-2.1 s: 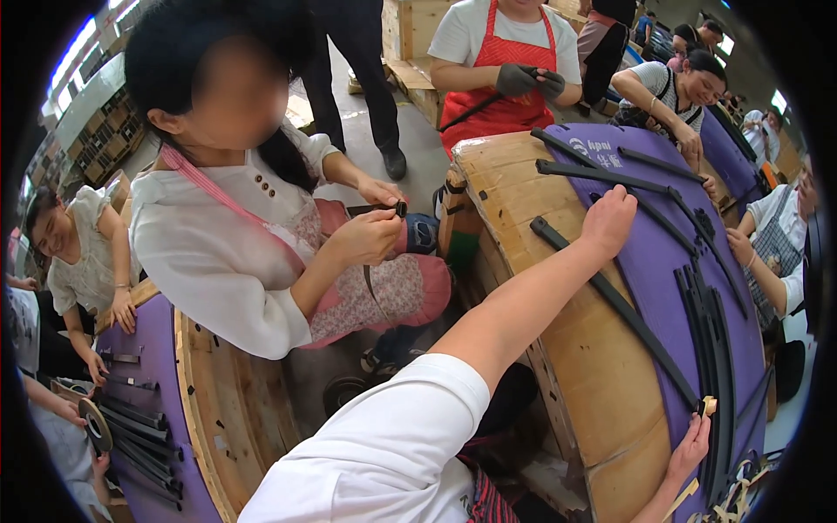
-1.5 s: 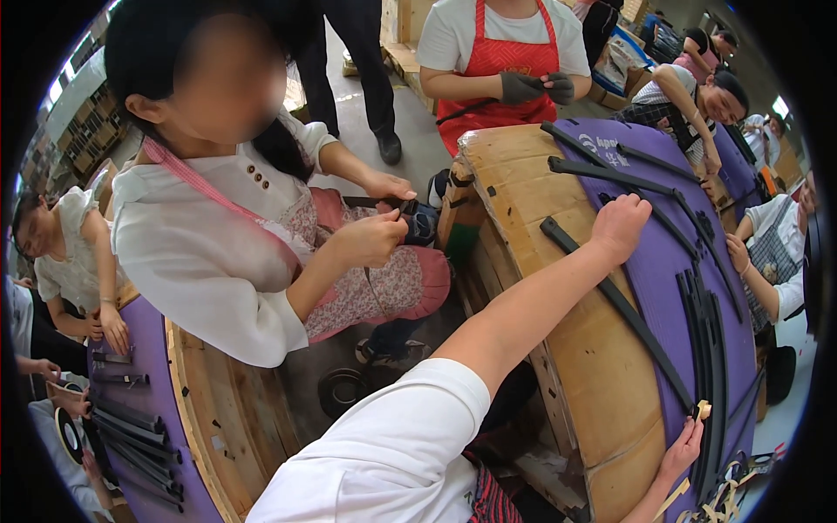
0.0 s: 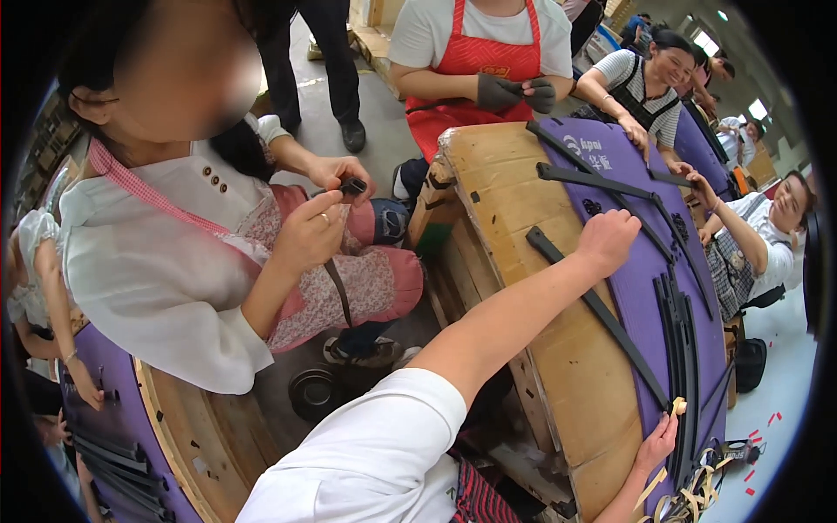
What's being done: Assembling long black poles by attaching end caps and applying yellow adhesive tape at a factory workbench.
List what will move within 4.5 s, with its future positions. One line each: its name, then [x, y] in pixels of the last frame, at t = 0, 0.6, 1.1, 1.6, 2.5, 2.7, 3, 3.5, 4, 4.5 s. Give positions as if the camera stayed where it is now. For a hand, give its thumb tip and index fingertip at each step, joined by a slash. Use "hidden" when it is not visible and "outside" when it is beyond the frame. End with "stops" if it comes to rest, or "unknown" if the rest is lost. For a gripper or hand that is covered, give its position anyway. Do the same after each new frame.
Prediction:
tape strip with yellow backing: [679, 408] [678, 410] [677, 410] [677, 410] outside outside outside outside outside outside
small black end cap: hidden hidden hidden hidden hidden hidden hidden hidden [652, 375] [672, 392]
left hand: [623, 236]/[629, 234] [621, 236]/[625, 236] [620, 236]/[624, 236] [622, 235]/[626, 234] [604, 215]/[608, 211] [616, 217]/[620, 212] [648, 278]/[652, 272] [627, 323]/[632, 320] [652, 371]/[660, 361] [668, 393]/[676, 384]
right hand: [666, 419]/[671, 413] [667, 418]/[671, 411] [667, 416]/[670, 409] [666, 418]/[669, 411] outside outside outside outside outside [673, 401]/[677, 395]

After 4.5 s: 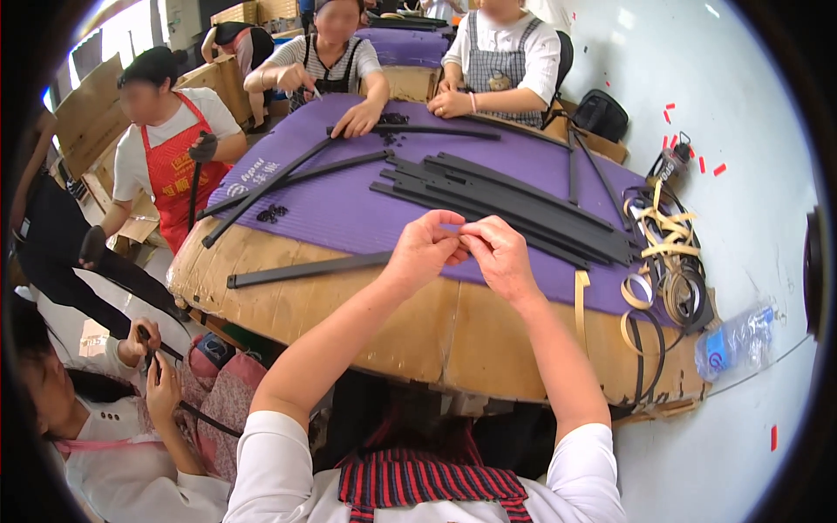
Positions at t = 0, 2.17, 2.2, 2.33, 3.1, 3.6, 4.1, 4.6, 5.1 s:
small black end cap: [460, 234] [509, 235] [507, 235] [502, 244] hidden hidden hidden hidden hidden
left hand: [458, 239]/[462, 224] [473, 262]/[470, 247] stops
right hand: [468, 238]/[465, 231] [514, 229]/[511, 227] [513, 228]/[509, 226] [507, 234]/[505, 234] [496, 245]/[496, 242] [497, 252]/[495, 247] stops

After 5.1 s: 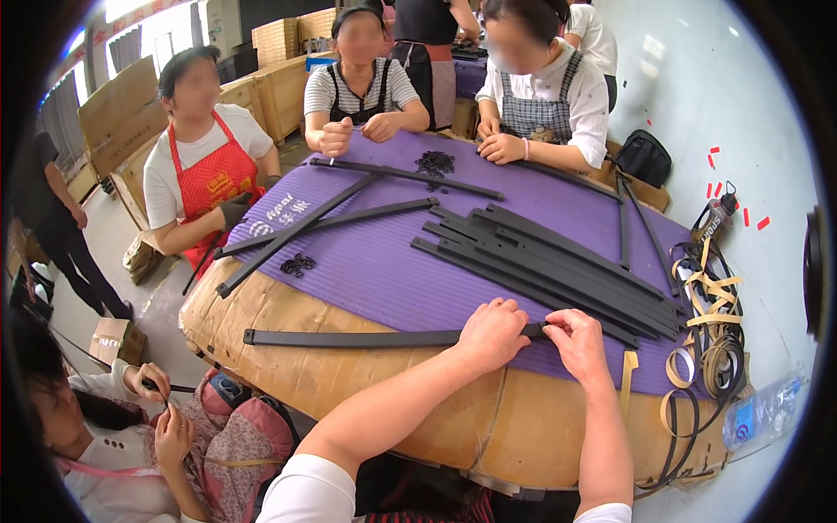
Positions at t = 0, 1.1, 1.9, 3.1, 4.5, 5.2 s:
right hand: [550, 328]/[551, 320] [552, 318]/[550, 314] [542, 319]/[541, 312] [540, 325]/[541, 316] [538, 313]/[540, 309] [536, 318]/[534, 304]

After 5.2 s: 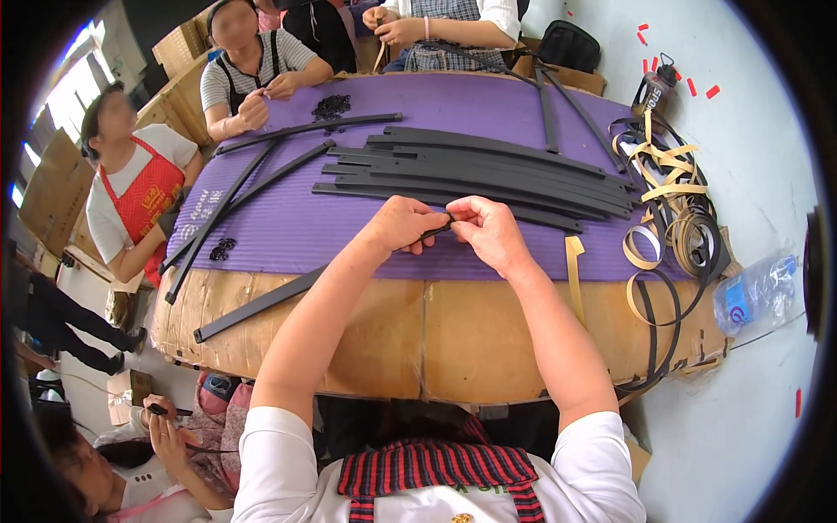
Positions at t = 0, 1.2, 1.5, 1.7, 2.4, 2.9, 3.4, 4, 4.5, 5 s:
long black pole: [311, 278] [337, 260] [347, 255] [307, 273] [307, 292] [310, 296] [317, 296] stops
left hand: [445, 219]/[439, 230] [444, 211]/[437, 226] [448, 217]/[437, 228] [445, 223]/[437, 233] [437, 251]/[439, 243] [438, 249]/[443, 240] [437, 249]/[443, 240] [447, 217]/[451, 221] stops
right hand: [453, 225]/[448, 211] [443, 227]/[437, 204] [441, 225]/[437, 204] [443, 230]/[438, 209] [447, 236]/[442, 226] [465, 212]/[468, 212] [469, 215]/[465, 207] [468, 219]/[466, 196] [463, 220]/[452, 207] [456, 222]/[455, 220]

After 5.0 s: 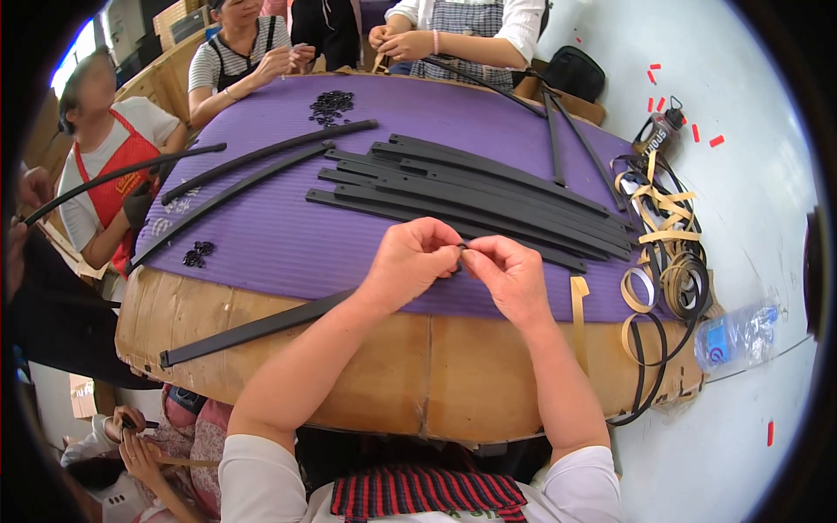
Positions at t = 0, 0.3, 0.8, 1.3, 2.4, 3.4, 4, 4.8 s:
long black pole: [303, 314] [303, 314] [303, 314] [303, 314] [303, 314] [295, 312] [280, 302] [286, 304]
small black end cap: [463, 247] [468, 246] [479, 240] [477, 238] hidden [468, 236] [465, 230] [458, 246]
left hand: [456, 248]/[457, 246] [461, 249]/[464, 246] [463, 243]/[465, 243] [460, 245]/[462, 243] [471, 249]/[473, 246] [439, 270]/[430, 251] [441, 256]/[429, 273] [443, 259]/[430, 272]
right hand: [472, 255]/[469, 251] [472, 252]/[469, 253] [488, 240]/[488, 248] [487, 237]/[484, 243] [482, 245]/[475, 245] [473, 238]/[475, 244] [471, 229]/[472, 238] [459, 244]/[462, 248]

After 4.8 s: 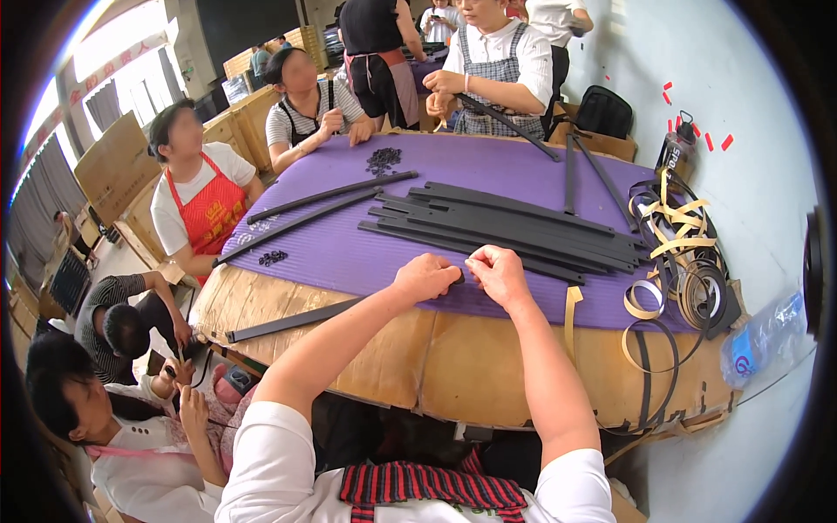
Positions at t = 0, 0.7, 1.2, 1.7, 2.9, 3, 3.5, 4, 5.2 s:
long black pole: [337, 309] [349, 313] [354, 320] [357, 307] [352, 312] [349, 314] [351, 320] [337, 311] [369, 296]
left hand: [456, 273]/[449, 286] [457, 293]/[454, 285] [456, 292]/[455, 288] [475, 281]/[477, 274] [478, 282]/[478, 276] [471, 280]/[472, 276] [472, 286]/[464, 284] [462, 267]/[452, 284] [460, 265]/[451, 276]
right hand: [468, 261]/[472, 265] [470, 270]/[467, 269] [471, 269]/[470, 272] [486, 262]/[484, 258] [492, 264]/[490, 260] [486, 264]/[483, 260] [465, 268]/[465, 264] [456, 274]/[454, 272] [454, 273]/[452, 266]

